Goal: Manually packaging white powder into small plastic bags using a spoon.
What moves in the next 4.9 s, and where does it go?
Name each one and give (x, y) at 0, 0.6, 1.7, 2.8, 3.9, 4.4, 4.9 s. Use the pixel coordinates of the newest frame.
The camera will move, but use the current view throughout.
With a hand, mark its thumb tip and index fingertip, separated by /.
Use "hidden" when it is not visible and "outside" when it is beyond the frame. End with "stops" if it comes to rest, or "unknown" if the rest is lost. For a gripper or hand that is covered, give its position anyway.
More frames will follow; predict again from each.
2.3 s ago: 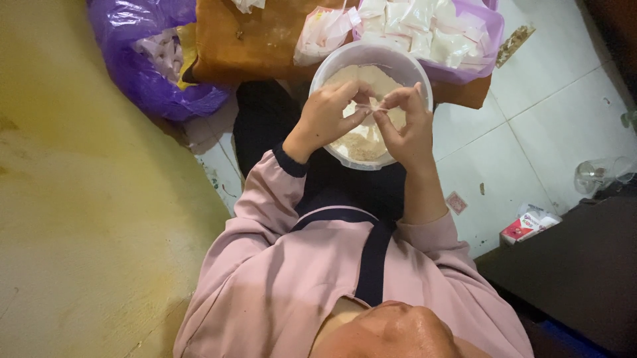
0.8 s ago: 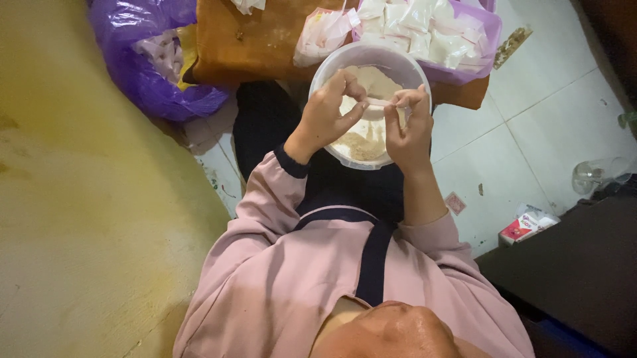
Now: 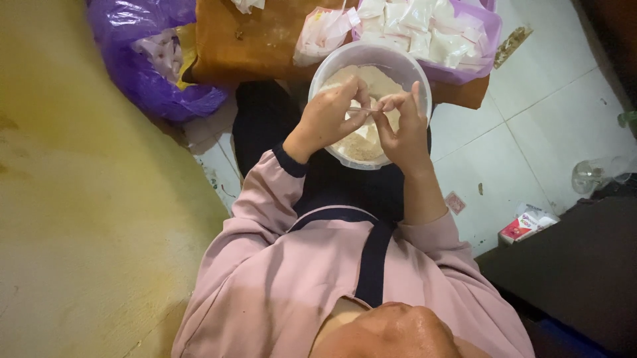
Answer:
small zip bag filled with white powder: (366, 113) (377, 112) (369, 114) (372, 108) (369, 111) (365, 110) (450, 46)
left hand: (371, 115)/(360, 100) (368, 110)/(357, 96) (368, 115)/(356, 97) (370, 121)/(359, 95) (364, 106)/(353, 90) (366, 124)/(367, 85) (370, 126)/(370, 74)
right hand: (375, 108)/(387, 114) (393, 103)/(403, 115) (374, 110)/(388, 104) (383, 104)/(395, 106) (376, 108)/(372, 104) (379, 104)/(377, 110) (466, 45)/(470, 47)

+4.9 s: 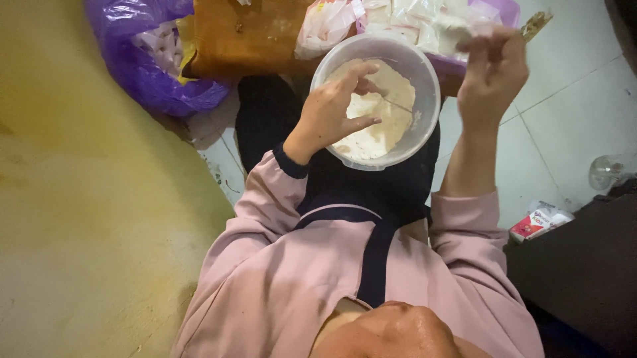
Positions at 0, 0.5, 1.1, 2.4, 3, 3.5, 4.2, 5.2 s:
small zip bag filled with white powder: (455, 40) (438, 18) stops
small clear zip bag with red seal: hidden hidden hidden (351, 130) (354, 107) (367, 108) (367, 99) (369, 98)
left hand: (373, 121)/(374, 68) (371, 136)/(366, 101) (360, 153)/(358, 130) (345, 136)/(337, 119) (355, 112)/(334, 103) (364, 106)/(363, 104) (357, 87)/(358, 91) (358, 85)/(359, 90)
right hand: (475, 35)/(480, 37) (464, 28)/(465, 33) (438, 77)/(434, 65) (385, 129)/(386, 118) (365, 121)/(375, 102) (377, 103)/(373, 82) (380, 100)/(383, 88) (384, 95)/(381, 87)

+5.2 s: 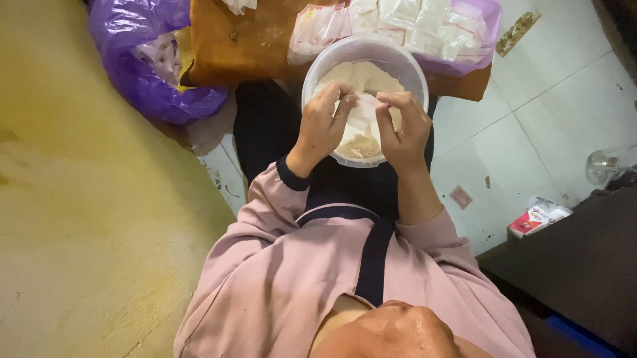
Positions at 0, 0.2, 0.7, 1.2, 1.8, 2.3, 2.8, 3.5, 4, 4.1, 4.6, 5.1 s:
small clear zip bag with red seal: (364, 107) (365, 106) (365, 106) (363, 108) (360, 107) (361, 100) (372, 104) (363, 110) (365, 106) (365, 106) (364, 106) (336, 98)
long metal spoon: (374, 93) (374, 93) (374, 93) (374, 93) (374, 93) hidden hidden hidden hidden hidden hidden (386, 106)
left hand: (352, 94)/(354, 99) (355, 96)/(355, 100) (358, 99)/(356, 102) (363, 104)/(360, 105) (355, 97)/(354, 102) (361, 105)/(360, 81) (380, 120)/(374, 82) (376, 123)/(370, 94) (379, 120)/(369, 94) (378, 122)/(369, 96) (377, 118)/(365, 95) (349, 107)/(350, 93)
right hand: (379, 103)/(376, 96) (377, 105)/(378, 97) (376, 105)/(378, 95) (367, 108)/(365, 104) (349, 123)/(360, 121) (368, 123)/(372, 114) (371, 129)/(367, 117) (353, 140)/(366, 110) (356, 139)/(367, 114) (356, 137)/(368, 116) (370, 143)/(373, 103) (393, 132)/(397, 110)

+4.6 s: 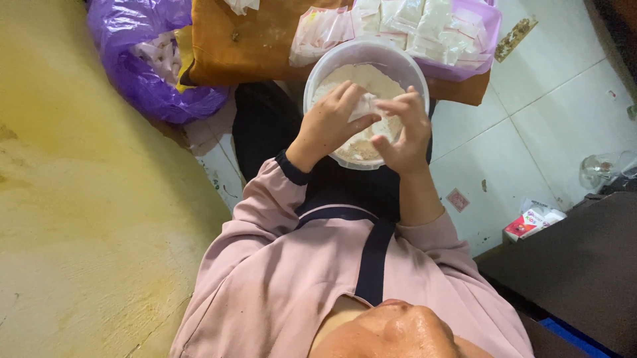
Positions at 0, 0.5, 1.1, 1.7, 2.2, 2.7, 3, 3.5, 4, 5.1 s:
small clear zip bag with red seal: (364, 106) (337, 98) (340, 101) (339, 104) (350, 104) (356, 108) (359, 108) (360, 104) (350, 103) (346, 102)
long metal spoon: hidden (385, 107) (379, 107) (394, 106) (427, 93) (440, 93) (450, 96) (401, 116) (420, 103) (398, 119)
left hand: (377, 119)/(365, 96) (349, 108)/(350, 94) (362, 115)/(348, 102) (360, 117)/(351, 98) (368, 120)/(354, 95) (372, 121)/(359, 96) (374, 120)/(357, 96) (373, 116)/(357, 92) (366, 117)/(355, 90) (364, 114)/(355, 92)
right hand: (371, 144)/(373, 104) (392, 133)/(396, 111) (374, 109)/(375, 107) (413, 95)/(406, 99) (461, 85)/(452, 89) (490, 85)/(478, 85) (521, 93)/(504, 95) (437, 126)/(428, 128) (460, 107)/(456, 106) (429, 105)/(421, 110)

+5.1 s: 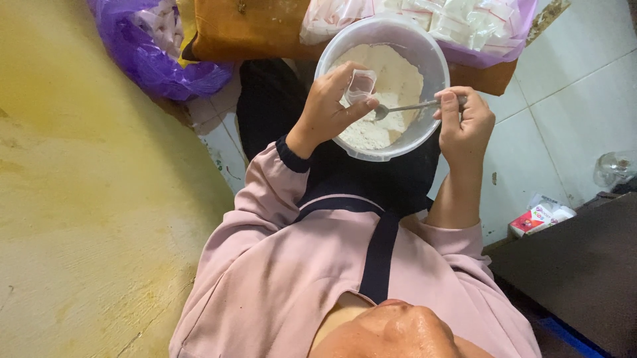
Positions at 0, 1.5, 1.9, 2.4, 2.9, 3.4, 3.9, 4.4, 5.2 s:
small clear zip bag with red seal: (359, 87) (370, 90) (358, 89) (354, 88) (356, 90) (365, 92) (374, 94) (373, 92) (372, 84)
long metal spoon: (413, 106) (446, 103) (427, 89) (424, 86) (412, 108) (445, 93) (470, 95) (422, 112) (408, 86)
left hand: (378, 100)/(370, 76) (387, 105)/(371, 75) (372, 108)/(364, 73) (371, 108)/(360, 65) (375, 111)/(363, 79) (380, 108)/(367, 85) (386, 109)/(373, 80) stops
right hand: (448, 93)/(439, 98) (508, 141)/(496, 133) (465, 94)/(458, 96) (443, 88)/(441, 87) (441, 94)/(433, 99) (506, 90)/(492, 91) (543, 102)/(523, 103) (464, 132)/(454, 130) (431, 88)/(421, 85)

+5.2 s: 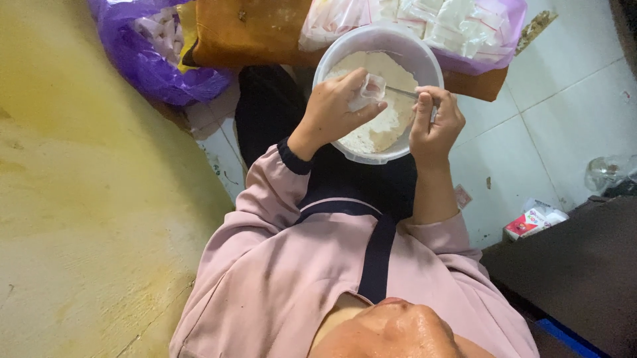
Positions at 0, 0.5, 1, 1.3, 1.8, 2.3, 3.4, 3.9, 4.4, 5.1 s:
long metal spoon: (403, 92) (398, 88) (398, 92) (395, 101) (398, 101) (400, 101) (457, 98) (420, 115) (442, 93) (403, 93)
right hand: (425, 94)/(415, 92) (421, 93)/(413, 88) (408, 91)/(403, 91) (407, 93)/(404, 97) (420, 92)/(411, 98) (426, 93)/(416, 100) (514, 105)/(499, 103) (462, 132)/(456, 130) (490, 123)/(476, 114) (419, 95)/(414, 94)

